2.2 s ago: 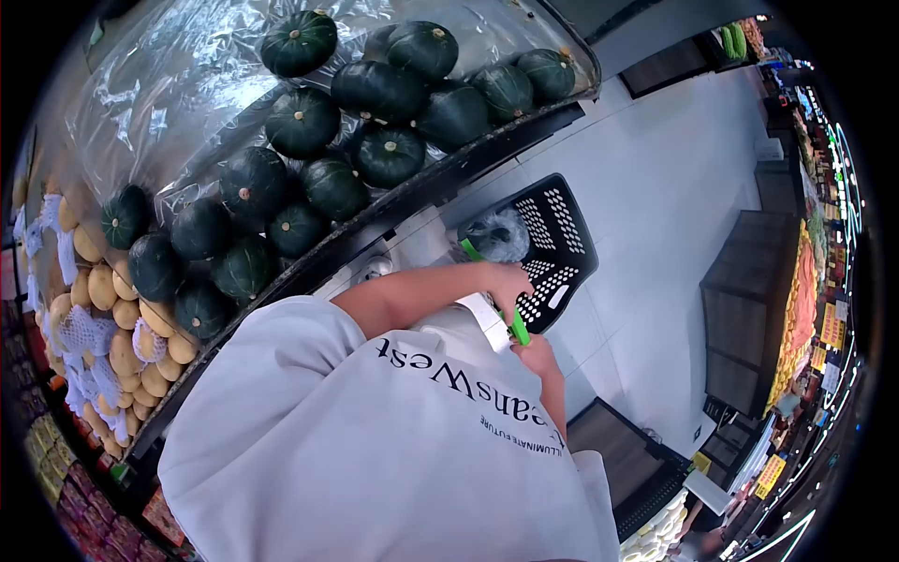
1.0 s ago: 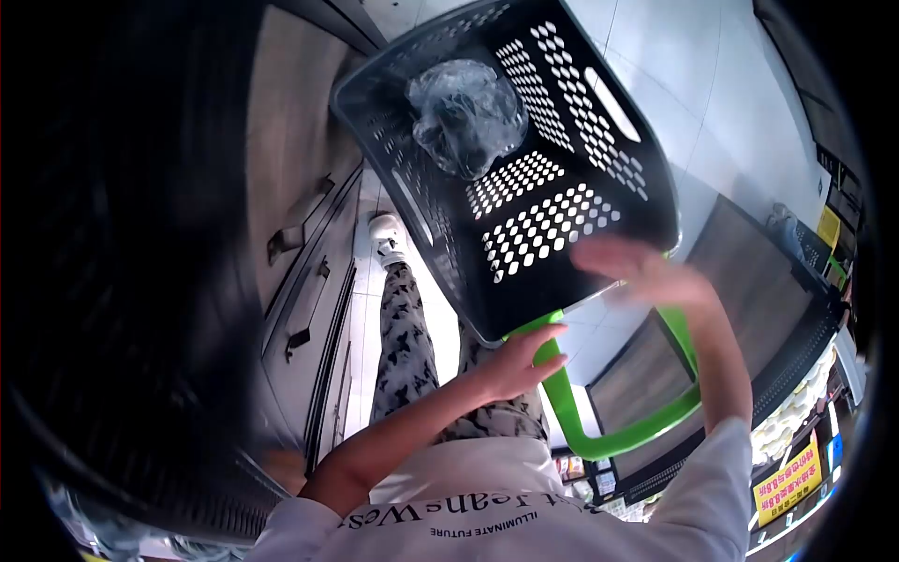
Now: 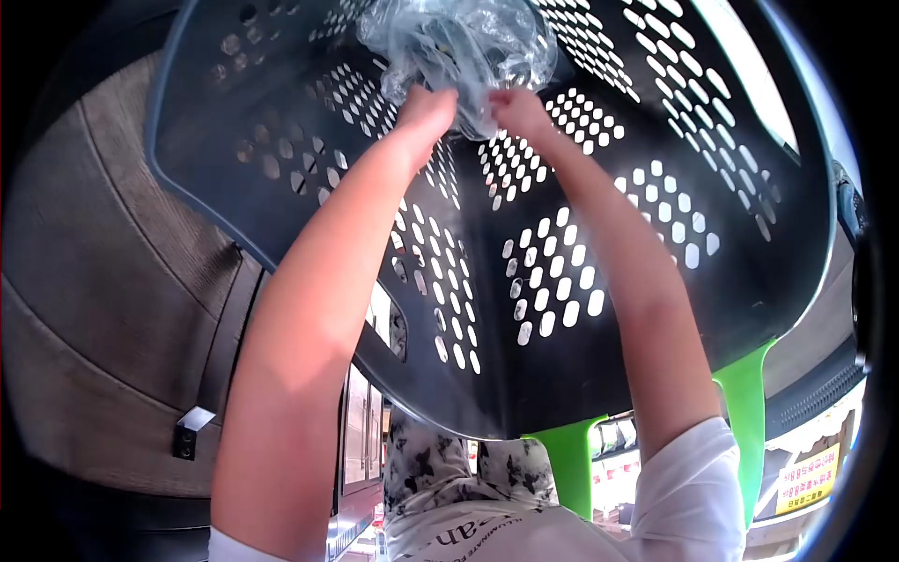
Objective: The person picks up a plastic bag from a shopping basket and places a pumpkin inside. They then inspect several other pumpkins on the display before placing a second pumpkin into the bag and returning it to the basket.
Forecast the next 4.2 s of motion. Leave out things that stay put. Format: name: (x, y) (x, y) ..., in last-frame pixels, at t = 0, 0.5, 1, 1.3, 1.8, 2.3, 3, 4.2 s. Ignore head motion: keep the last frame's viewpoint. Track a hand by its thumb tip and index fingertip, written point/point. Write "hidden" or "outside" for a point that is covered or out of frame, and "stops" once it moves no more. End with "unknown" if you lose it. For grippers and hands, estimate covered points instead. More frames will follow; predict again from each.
clear plastic bag of pumpkins: (457, 56) (455, 57) (426, 136) outside outside outside outside outside
left hand: (452, 96)/(436, 98) (459, 114)/(458, 124) (468, 214)/(483, 214) outside outside outside outside outside
right hand: (493, 109)/(487, 97) (482, 176)/(468, 176) (521, 306)/(505, 301) outside outside outside outside outside

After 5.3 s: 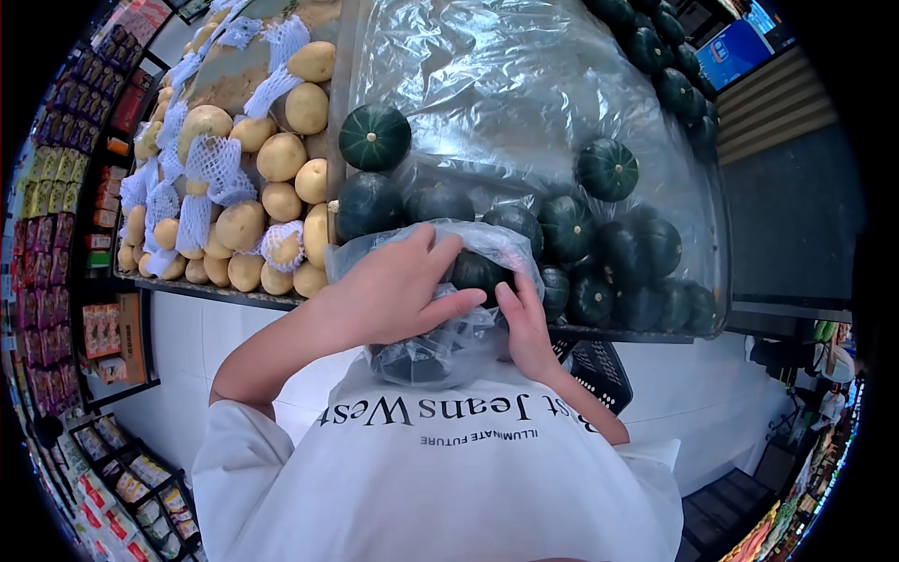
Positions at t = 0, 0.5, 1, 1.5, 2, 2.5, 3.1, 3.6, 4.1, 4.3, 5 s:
clear plastic bag of pumpkins: (433, 323) (440, 289) (440, 289) (440, 289) (440, 289) (442, 299) (445, 314) (444, 317) (469, 289) stops
dark green pumpkin: (479, 277) (467, 289) (481, 339) (480, 95) (453, 136) (450, 151) stops
left hand: (468, 300)/(451, 252) (472, 330)/(463, 234) (476, 390)/(467, 255) (495, 145)/(466, 40) (479, 171)/(443, 117) (438, 325)/(461, 270) (450, 339)/(461, 324) (427, 327)/(447, 297) (457, 100)/(457, 69) (457, 101)/(453, 72) (465, 100)/(455, 73)
right hand: (498, 286)/(493, 251) (515, 291)/(494, 257) (522, 332)/(509, 261) (546, 39)/(490, 44) (481, 102)/(463, 113) (519, 95)/(487, 92) (483, 116)/(471, 106) (516, 134)/(509, 122) (496, 118)/(516, 94) (501, 114)/(519, 89) (664, 147)/(673, 151)

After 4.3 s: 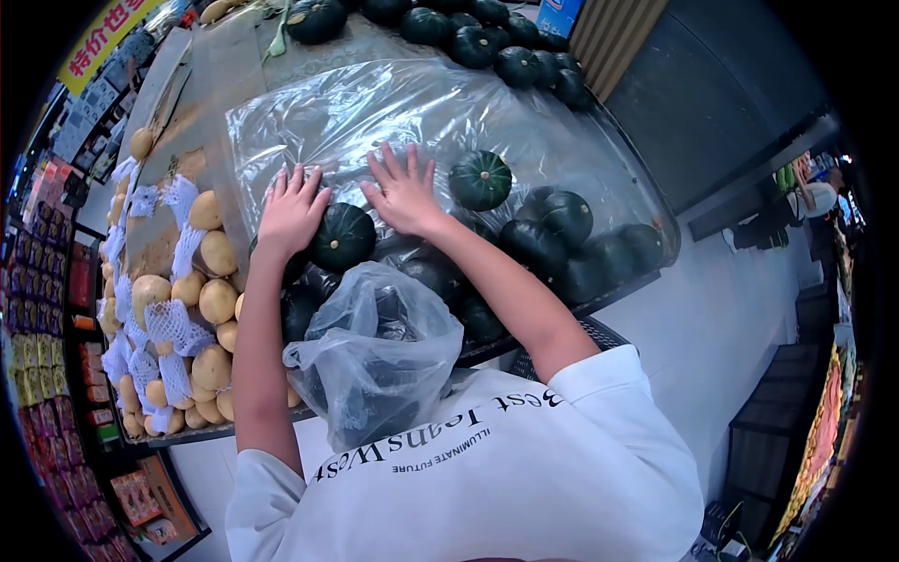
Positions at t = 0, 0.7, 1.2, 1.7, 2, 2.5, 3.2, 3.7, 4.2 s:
clear plastic bag of pumpkins: (377, 354) (377, 354) (377, 354) (351, 353) (346, 358) (355, 376) (344, 379) (382, 370) (382, 370)
dark green pumpkin: hidden hidden hidden hidden hidden (381, 396) (370, 412) (362, 377) (385, 302)
left hand: (324, 195)/(313, 169) (328, 192)/(313, 171) (401, 405)/(416, 349) (388, 441)/(388, 429) (406, 461)/(397, 453) (361, 425)/(359, 414) (369, 452)/(335, 395) (340, 390)/(310, 351) (316, 283)/(351, 252)
right hand: (362, 187)/(372, 154) (528, 125)/(542, 122) (558, 120)/(574, 121) (486, 168)/(466, 133) (380, 390)/(361, 391) (408, 401)/(384, 379) (392, 425)/(360, 389) (360, 360)/(345, 323) (428, 253)/(401, 238)

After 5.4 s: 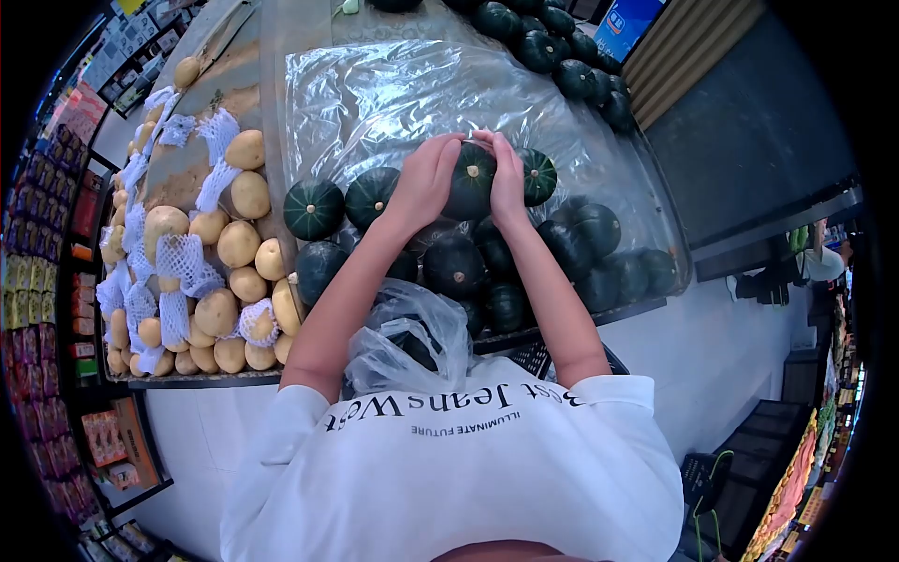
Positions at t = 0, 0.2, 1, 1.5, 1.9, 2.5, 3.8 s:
dark green pumpkin: (374, 197) (374, 197) (374, 197) (396, 203) (397, 204) (365, 195) (381, 201)
dark green pumpkin: (469, 178) (466, 185) (455, 196) (442, 197) (442, 196) (452, 182) (454, 187)
left hand: (454, 145)/(464, 141) (470, 155)/(476, 151) (411, 115)/(425, 99) (403, 168)/(399, 149) (407, 173)/(402, 149) (443, 200)/(434, 159) (386, 357)/(393, 307)
right hand: (500, 136)/(475, 135) (488, 147)/(467, 147) (507, 148)/(488, 133) (457, 178)/(458, 156) (459, 165)/(457, 153) (465, 126)/(452, 138) (502, 282)/(461, 275)

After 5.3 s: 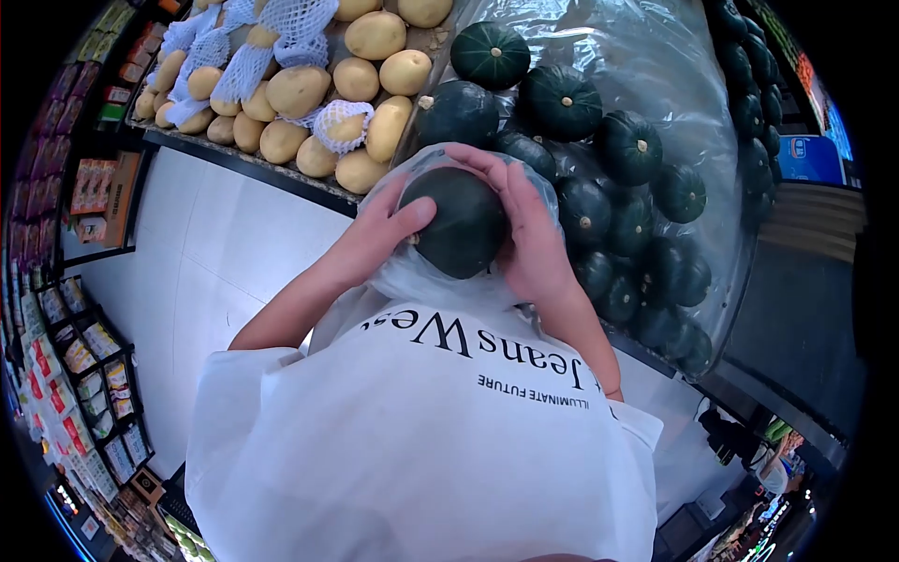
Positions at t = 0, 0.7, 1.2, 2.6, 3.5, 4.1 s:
clear plastic bag of pumpkins: (449, 281) (519, 225) (550, 217) stops
dark green pumpkin: (629, 146) (629, 146) (629, 146) (647, 101) (640, 90) (642, 94)
dark green pumpkin: (454, 222) (642, 257) (656, 257) (704, 158) (681, 168) (654, 177)
left hand: (430, 201)/(441, 174) (507, 255)/(541, 152) (615, 305)/(684, 217) (696, 208)/(703, 112) (656, 192)/(706, 142) (621, 186)/(684, 157)
right hand: (515, 158)/(451, 150) (696, 244)/(666, 200) (688, 253)/(666, 212) (740, 147)/(711, 122) (714, 165)/(698, 149) (690, 191)/(666, 168)

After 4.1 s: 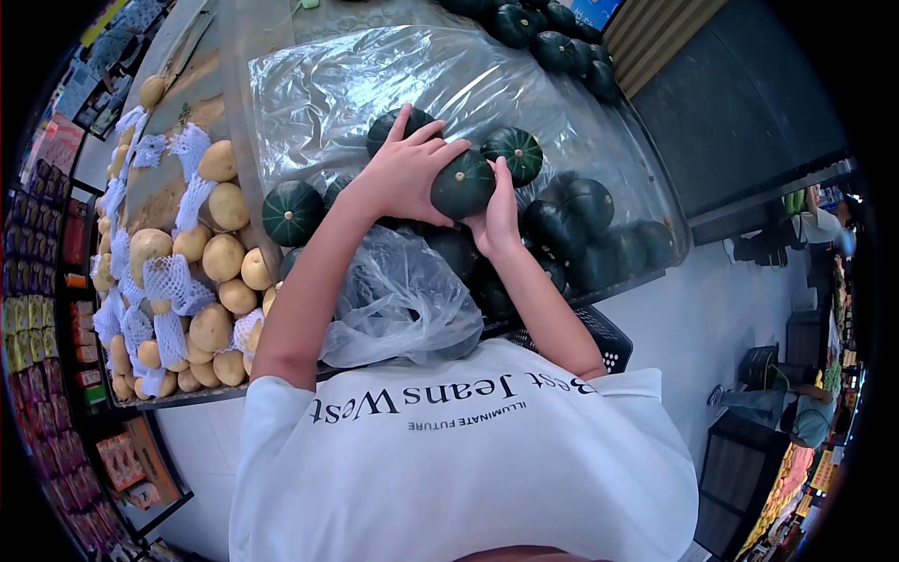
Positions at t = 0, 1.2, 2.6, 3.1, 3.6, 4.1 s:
clear plastic bag of pumpkins: (400, 302) (400, 302) (400, 302) (400, 302) (389, 345) (406, 335)
dark green pumpkin: (341, 194) (341, 194) (366, 195) (370, 199) (361, 208) (363, 209)
dark green pumpkin: (462, 184) (451, 173) (447, 185) (436, 197) (428, 193) (431, 190)
left hand: (446, 217)/(469, 143) (445, 202)/(452, 130) (383, 224)/(365, 159) (392, 215)/(367, 149) (451, 342)/(416, 337) (374, 248)/(351, 206)
right hand: (503, 158)/(474, 158) (460, 171)/(465, 146) (378, 174)/(374, 148) (447, 195)/(452, 165) (427, 189)/(434, 155) (414, 198)/(440, 148)

